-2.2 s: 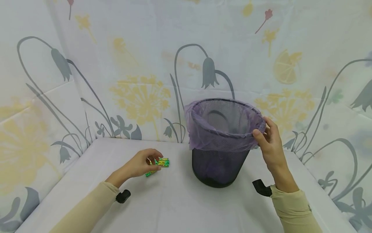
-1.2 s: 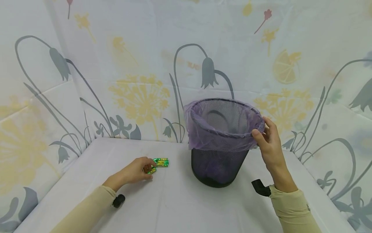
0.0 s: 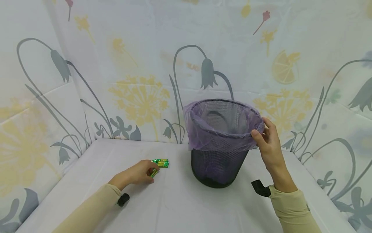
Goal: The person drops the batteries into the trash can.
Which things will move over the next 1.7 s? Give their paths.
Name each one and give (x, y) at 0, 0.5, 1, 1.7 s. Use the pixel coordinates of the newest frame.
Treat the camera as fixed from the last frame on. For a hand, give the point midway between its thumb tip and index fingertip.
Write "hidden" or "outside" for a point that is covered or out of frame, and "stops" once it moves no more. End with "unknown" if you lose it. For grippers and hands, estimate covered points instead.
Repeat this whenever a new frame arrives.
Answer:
green and gold battery: (154, 173) (156, 173) (162, 156) (181, 118)
left hand: (158, 175) (160, 174) (167, 158) (185, 120)

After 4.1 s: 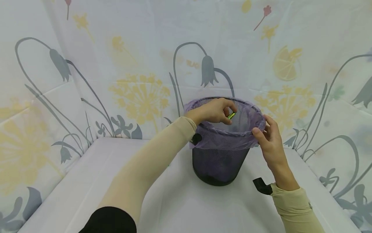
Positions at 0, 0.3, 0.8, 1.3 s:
left hand: (235, 118) (235, 119) (236, 118) (228, 111)

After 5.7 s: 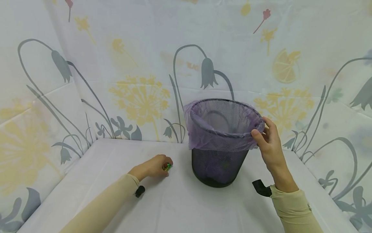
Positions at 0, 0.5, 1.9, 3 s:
green and gold battery: (167, 168) (169, 168) (172, 123) (222, 105)
left hand: (172, 169) (172, 169) (176, 125) (225, 108)

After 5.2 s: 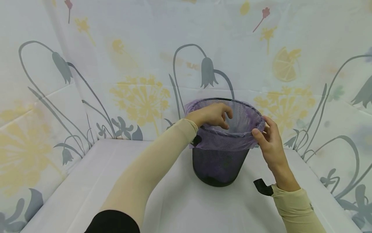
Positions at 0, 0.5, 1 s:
left hand: (232, 124) (228, 114) (216, 112)

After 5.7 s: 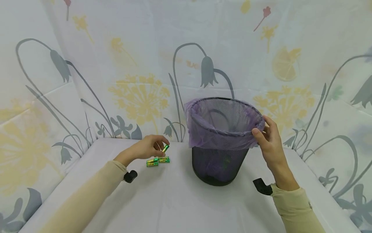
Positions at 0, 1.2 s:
green and gold battery: (166, 148) (215, 105)
left hand: (170, 150) (217, 108)

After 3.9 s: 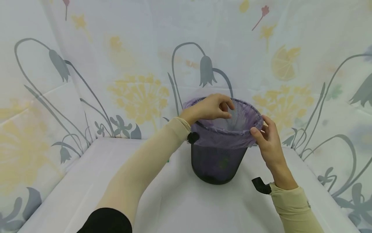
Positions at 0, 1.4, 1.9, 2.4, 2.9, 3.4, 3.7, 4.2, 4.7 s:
left hand: (233, 114) (180, 128) (172, 145) (163, 159) (157, 164) (157, 167) (159, 169) (160, 170) (161, 167)

